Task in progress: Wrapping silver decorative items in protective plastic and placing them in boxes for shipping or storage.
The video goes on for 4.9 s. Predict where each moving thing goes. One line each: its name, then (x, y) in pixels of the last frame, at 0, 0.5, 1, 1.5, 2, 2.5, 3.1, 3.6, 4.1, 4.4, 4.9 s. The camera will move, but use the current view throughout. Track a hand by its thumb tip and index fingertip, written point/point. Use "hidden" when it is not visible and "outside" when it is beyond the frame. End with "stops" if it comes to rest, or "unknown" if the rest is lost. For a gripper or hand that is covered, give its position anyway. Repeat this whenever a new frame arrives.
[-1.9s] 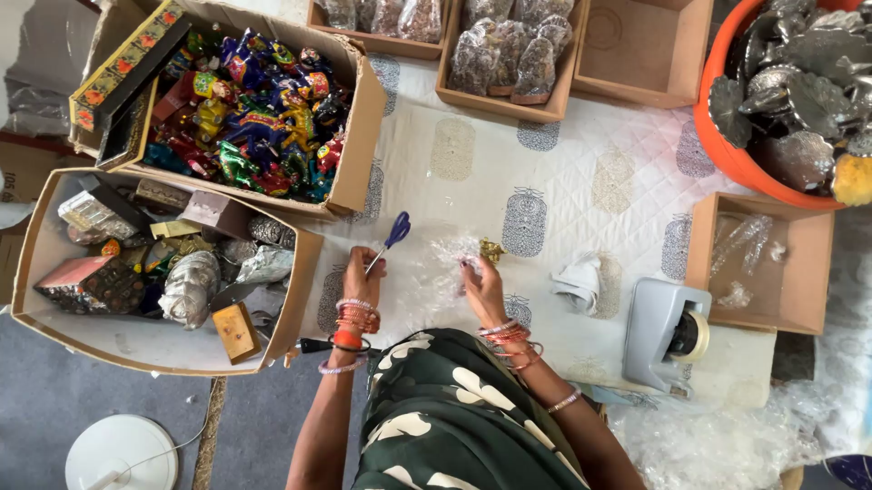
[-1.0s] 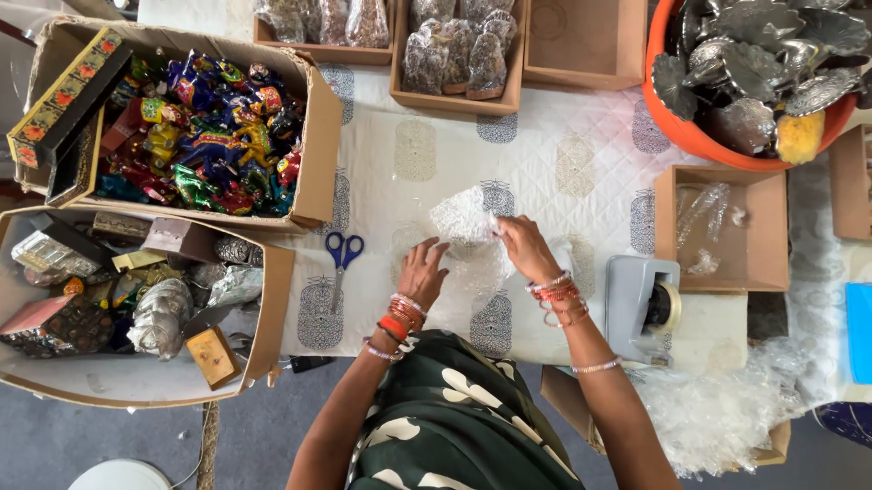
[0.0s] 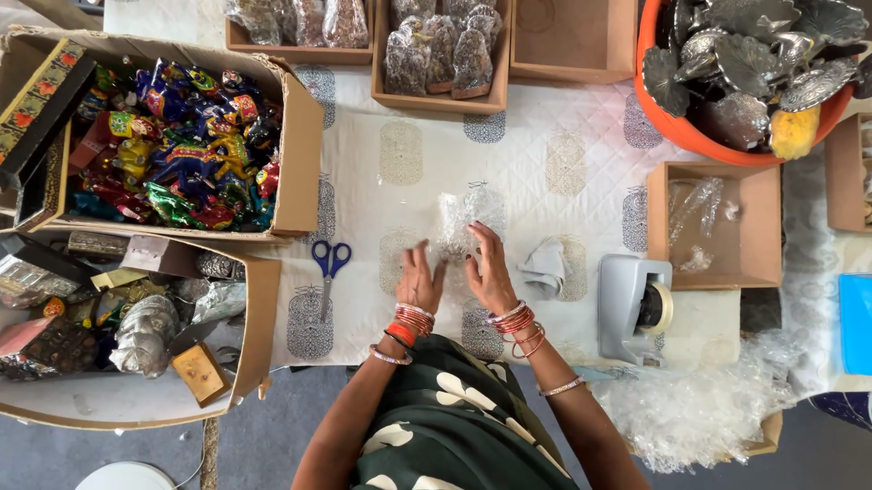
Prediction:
clear bubble wrap sheet: (458, 226) (454, 234) (457, 226) (472, 224) (483, 226) (536, 301) (558, 278) (569, 291) (494, 246) (504, 263) (518, 257)
small gold metal figurine: hidden hidden (454, 249) (461, 242) (478, 248) (516, 316) (528, 303) (540, 316) (485, 254) (503, 267) (519, 265)
left hand: (444, 262)/(424, 240) (422, 237)/(412, 226) (436, 262)/(438, 251) (458, 260)/(447, 233) (483, 259)/(464, 242) (522, 345)/(513, 314) (508, 316)/(506, 274) (517, 350)/(539, 300) (497, 288)/(504, 246) (509, 302)/(520, 261) (520, 296)/(523, 262)
right hand: (471, 258)/(471, 226) (458, 269)/(484, 226) (458, 269)/(482, 243) (453, 275)/(479, 239) (474, 291)/(520, 250) (496, 335)/(560, 317) (516, 327)/(543, 356) (510, 325)/(564, 388) (500, 372)/(633, 392) (511, 345)/(589, 313) (516, 342)/(581, 326)

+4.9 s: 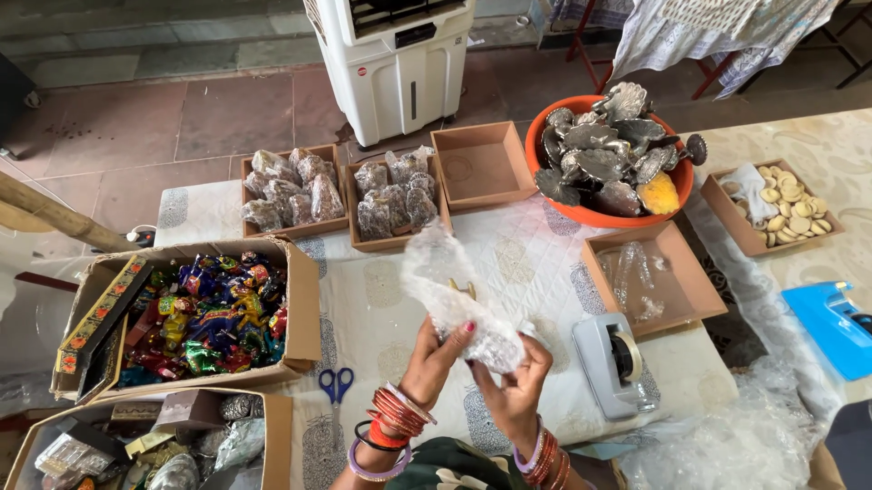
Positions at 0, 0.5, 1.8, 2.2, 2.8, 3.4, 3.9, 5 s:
clear bubble wrap sheet: (458, 299) (488, 301) (462, 287) (457, 289) (462, 307) (478, 306) (489, 305) (481, 321)
small gold metal figurine: (461, 305) (477, 316) (452, 307) (459, 307) (444, 313) (458, 309) (467, 309) (461, 325)
left hand: (468, 328)/(467, 307) (496, 345)/(478, 299) (478, 336)/(470, 313) (477, 336)/(469, 314) (454, 334)/(451, 300) (474, 346)/(458, 296) (489, 345)/(454, 303) (470, 363)/(442, 307)
right hand: (476, 367)/(517, 336) (484, 336)/(534, 334) (463, 355)/(524, 319) (497, 340)/(498, 324) (466, 361)/(468, 353) (485, 359)/(481, 342) (476, 347)/(502, 322) (502, 310)/(523, 260)

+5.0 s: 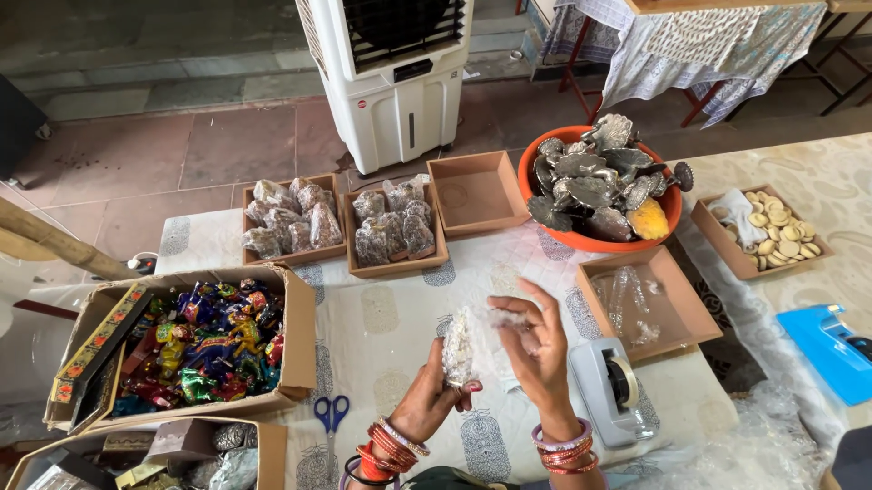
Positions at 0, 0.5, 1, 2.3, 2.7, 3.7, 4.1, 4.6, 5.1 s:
small gold metal figurine: (458, 347) (464, 348) (456, 350) (460, 337) (467, 336) (465, 335) (470, 338) (468, 334) (467, 330)
left hand: (467, 385)/(438, 330) (452, 386)/(446, 336) (471, 383)/(459, 330) (474, 383)/(470, 352) (475, 379)/(470, 350) (484, 384)/(472, 347) (490, 388)/(481, 345) (486, 379)/(478, 330) (465, 378)/(482, 321)
right hand: (496, 331)/(517, 282) (503, 342)/(505, 308) (496, 362)/(484, 357) (509, 357)/(510, 345) (508, 363)/(511, 347) (525, 355)/(542, 324) (503, 360)/(512, 348) (519, 360)/(520, 352) (512, 363)/(518, 355)

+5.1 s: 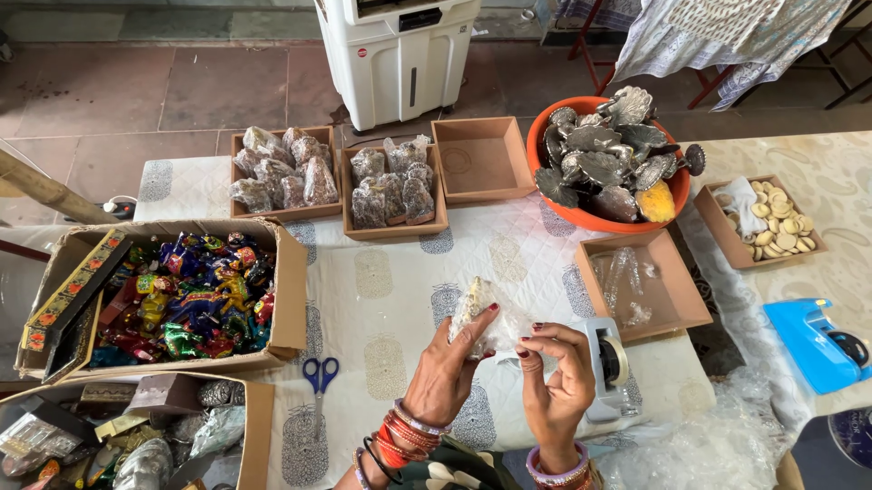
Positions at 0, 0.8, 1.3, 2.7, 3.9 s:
left hand: (468, 359)/(491, 304) (466, 366)/(493, 313) (468, 370)/(494, 313) (464, 354)/(493, 311) (453, 344)/(486, 306)
right hand: (519, 349)/(526, 341) (508, 347)/(507, 321) (508, 342)/(509, 329) (510, 353)/(523, 328) (507, 356)/(503, 350)

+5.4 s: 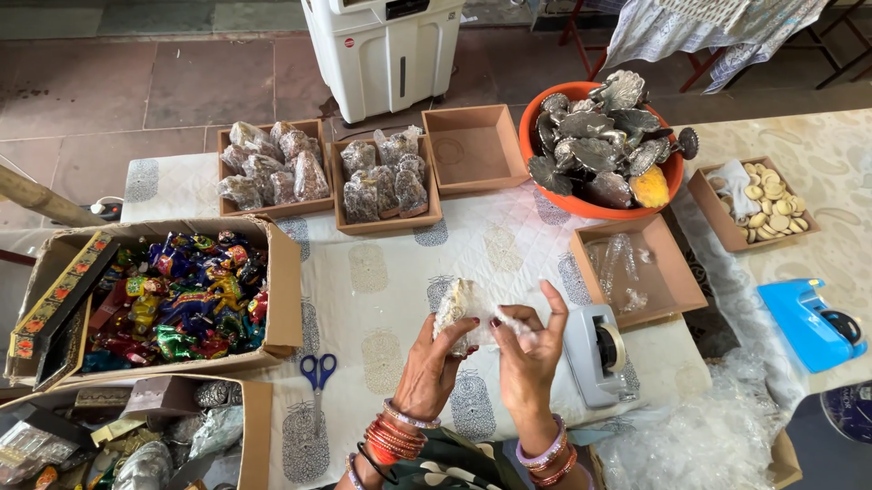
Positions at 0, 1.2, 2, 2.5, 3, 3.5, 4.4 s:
clear bubble wrap sheet: (471, 316) (470, 317) (466, 308) (450, 297) (461, 306) (467, 308) (482, 315)
small gold metal figurine: (455, 310) (464, 306) (465, 301) (450, 291) (458, 297) (464, 300) (478, 309)
left hand: (448, 355)/(473, 320) (458, 356)/(469, 310) (459, 346)/(464, 311) (440, 335)/(445, 307) (445, 339)/(442, 320) (450, 342)/(451, 323) (471, 351)/(469, 330)
right hand: (496, 328)/(539, 284) (484, 362)/(499, 347) (486, 362)/(516, 357) (515, 357)/(517, 320) (515, 326)/(504, 319) (516, 331)/(516, 321) (495, 327)/(496, 321)

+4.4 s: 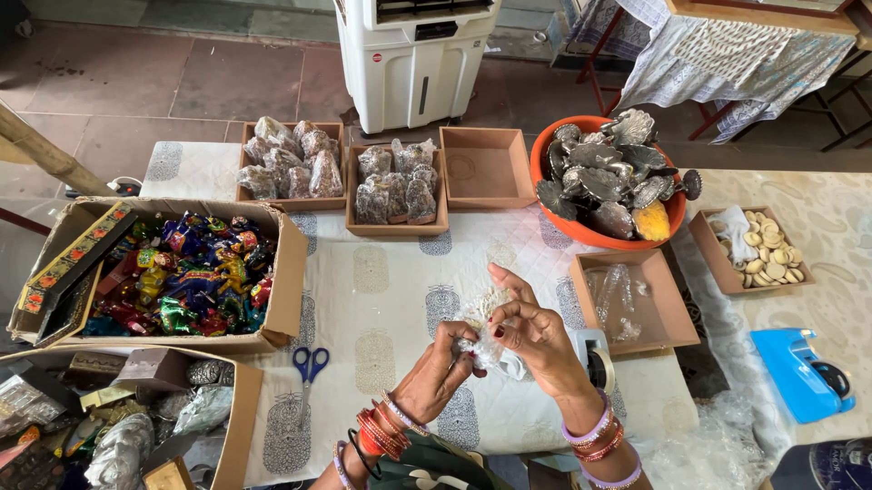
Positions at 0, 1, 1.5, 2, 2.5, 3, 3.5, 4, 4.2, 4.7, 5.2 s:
clear bubble wrap sheet: (484, 324) (477, 316) (468, 314) (460, 308) (453, 302) (443, 295) (450, 299) (450, 325) (446, 314) (442, 307) (437, 334)
small gold metal figurine: (481, 317) (477, 313) (468, 309) (460, 303) (453, 298) (443, 292) (449, 298) (450, 323) (446, 313) (442, 307) (437, 334)
left hand: (469, 358)/(469, 337) (459, 363)/(475, 348) (452, 354)/(449, 333) (447, 345)/(444, 326) (442, 332)/(440, 315) (429, 338)/(440, 309) (452, 360)/(423, 300) (437, 331)/(445, 317) (437, 326)/(437, 315) (422, 327)/(422, 325) (420, 343)/(405, 325)
right hand: (496, 336)/(497, 330) (483, 338)/(498, 285) (476, 336)/(489, 274) (482, 333)/(475, 277) (478, 346)/(481, 273) (457, 335)/(452, 303) (455, 327)/(472, 308) (462, 342)/(470, 332) (467, 328)/(469, 316) (446, 331)/(446, 317) (443, 348)/(443, 339)

